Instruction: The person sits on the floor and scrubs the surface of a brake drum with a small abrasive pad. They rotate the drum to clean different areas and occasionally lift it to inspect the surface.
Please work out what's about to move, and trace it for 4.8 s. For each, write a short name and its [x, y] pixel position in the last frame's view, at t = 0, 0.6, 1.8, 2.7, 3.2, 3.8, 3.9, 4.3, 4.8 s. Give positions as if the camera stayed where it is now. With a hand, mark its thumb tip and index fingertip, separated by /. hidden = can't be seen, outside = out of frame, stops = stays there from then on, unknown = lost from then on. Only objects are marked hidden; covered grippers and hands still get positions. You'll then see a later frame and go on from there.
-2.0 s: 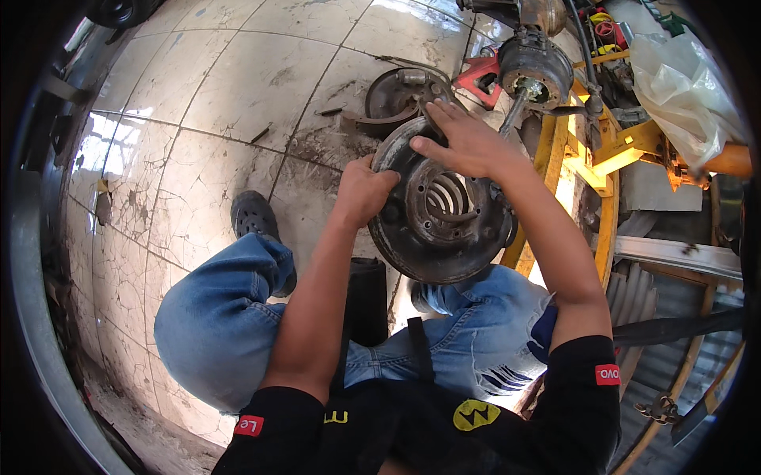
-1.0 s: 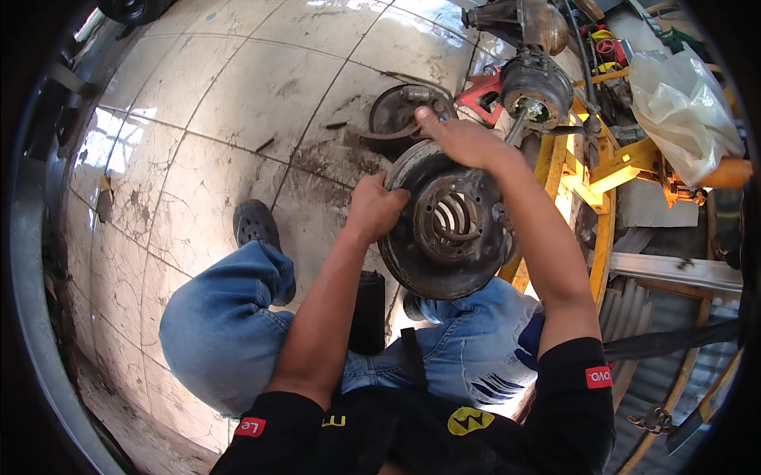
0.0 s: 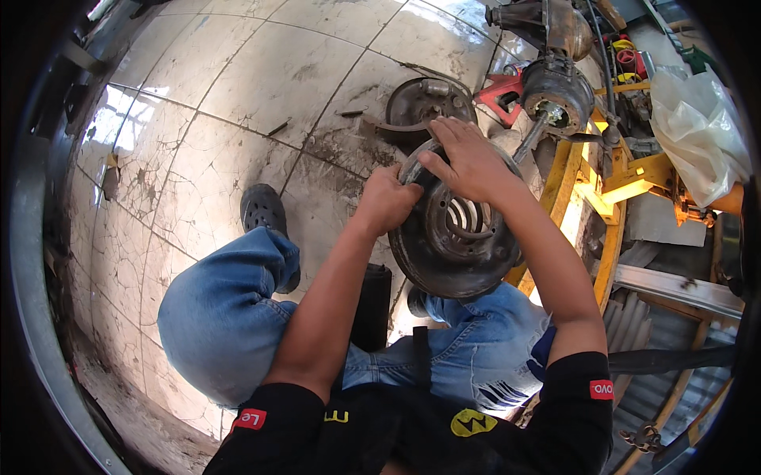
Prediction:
small brown abrasive pad: [433, 128] [431, 127] [455, 139] [438, 157] [428, 166] [427, 168] [428, 169] hidden hidden
right hand: [423, 155]/[439, 122] [428, 142]/[433, 127] [443, 171]/[454, 124] [425, 125]/[449, 154] [414, 130]/[434, 152] [417, 124]/[440, 159] [413, 129]/[436, 157] [419, 122]/[446, 155] [441, 115]/[447, 147]

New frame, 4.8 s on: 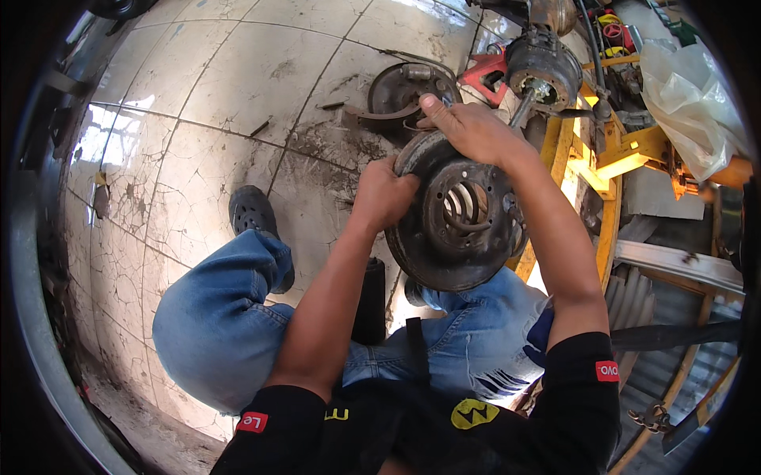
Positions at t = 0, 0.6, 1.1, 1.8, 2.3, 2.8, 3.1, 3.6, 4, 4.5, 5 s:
round metal brake drum plate with center hole: [458, 209] [456, 211] [461, 211] [459, 207] [431, 208] [431, 206] [447, 201] [450, 203] [454, 205] [451, 203] [443, 212]
small brown abrasive pad: hidden hidden hidden [448, 100] [436, 104] [424, 109] [452, 107] [462, 107] [479, 120] [487, 120] [479, 117]
left hand: [415, 179]/[413, 169] [409, 176]/[409, 165] [418, 181]/[418, 173] [415, 180]/[416, 173] [379, 186]/[377, 171] [390, 176]/[387, 160] [407, 181]/[405, 163] [408, 183]/[407, 166] [407, 184]/[407, 165] [407, 187]/[406, 163] [412, 171]/[405, 144]
right hand: [422, 101]/[432, 132] [415, 109]/[426, 134] [411, 111]/[427, 139] [459, 81]/[462, 100] [389, 130]/[393, 114] [432, 120]/[443, 107] [441, 127]/[465, 106] [447, 125]/[475, 106] [459, 126]/[495, 112] [480, 122]/[495, 121] [471, 132]/[470, 116]

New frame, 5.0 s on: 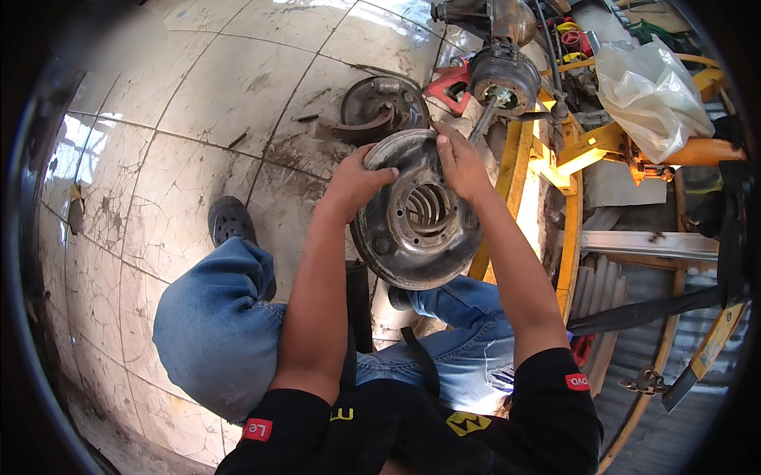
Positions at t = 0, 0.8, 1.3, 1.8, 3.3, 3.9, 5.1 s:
round metal brake drum plate with center hole: [420, 209] [432, 210] [435, 209] stops
small brown abrasive pad: [448, 122] [435, 118] [436, 126] [437, 124] [416, 122] [434, 124] [434, 126]
left hand: [391, 172]/[382, 149] [391, 185]/[390, 163] [390, 186]/[386, 164] [390, 190]/[391, 172] [393, 185]/[391, 166] [396, 182]/[395, 164] [400, 185]/[392, 165]
right hand: [442, 135]/[440, 122] [418, 135]/[437, 118] [408, 153]/[429, 129] [409, 151]/[427, 127] [420, 135]/[422, 125] [436, 119]/[433, 128] [426, 139]/[434, 122]

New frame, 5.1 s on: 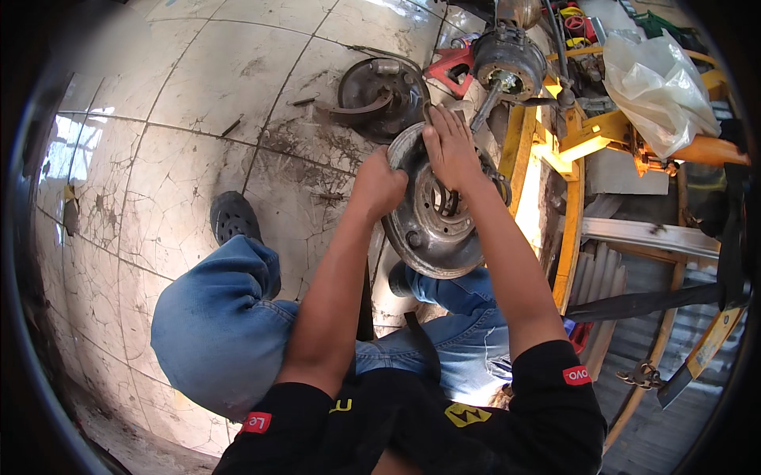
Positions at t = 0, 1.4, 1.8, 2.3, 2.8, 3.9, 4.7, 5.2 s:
small brown abrasive pad: [438, 112] [434, 111] [442, 109] [449, 114] [447, 116] [448, 113] [425, 117] [464, 116]
right hand: [430, 126]/[437, 108] [412, 129]/[433, 105] [423, 128]/[440, 107] [424, 131]/[442, 109] [438, 117]/[441, 114] [432, 132]/[440, 115] [423, 131]/[432, 114] [432, 118]/[442, 115]

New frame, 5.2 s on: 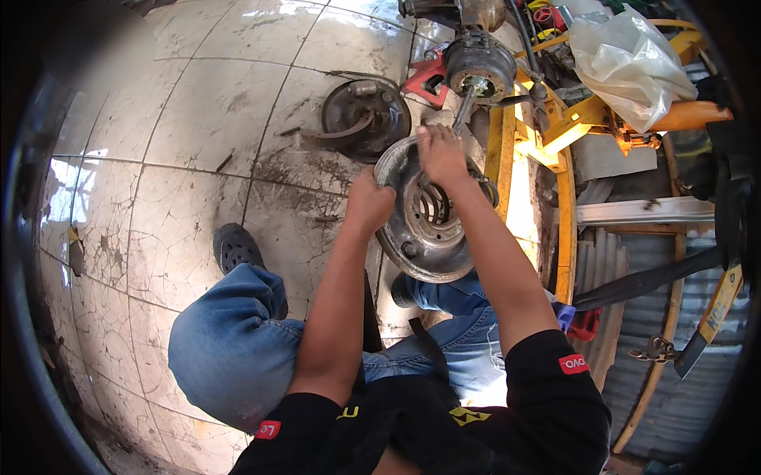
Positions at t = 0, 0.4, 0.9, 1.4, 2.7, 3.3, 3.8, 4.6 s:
small brown abrasive pad: [436, 126] [393, 129] [431, 126] [440, 123] [417, 125] [418, 132] [438, 122] [429, 121]
right hand: [406, 132]/[416, 128] [403, 140]/[413, 128] [412, 147]/[422, 126] [414, 148]/[432, 127] [410, 148]/[428, 129] [414, 136]/[426, 141] [431, 125]/[436, 134] [435, 114]/[435, 138]

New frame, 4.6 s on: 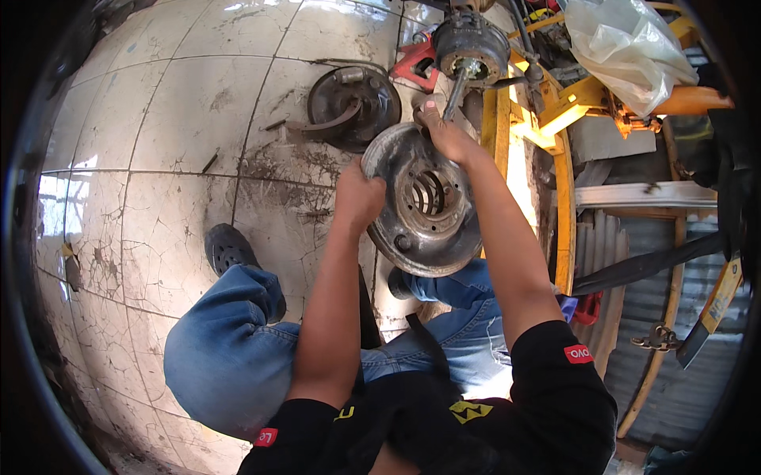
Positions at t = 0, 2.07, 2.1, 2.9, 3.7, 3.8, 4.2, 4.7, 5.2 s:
round metal brake drum plate with center hole: [423, 198] [359, 188] [360, 188] [373, 195] stops
small brown abrasive pad: [424, 108] [334, 108] [335, 109] [346, 102] [341, 102] [341, 103] [338, 108] [335, 114] [341, 120]
left hand: [378, 181]/[378, 163] [303, 183]/[298, 159] [309, 184]/[301, 159] [327, 197]/[328, 155] stops
right hand: [430, 100]/[431, 125] [335, 109]/[331, 105] [338, 108]/[333, 103] [334, 128]/[346, 101] [327, 132]/[340, 102] unknown

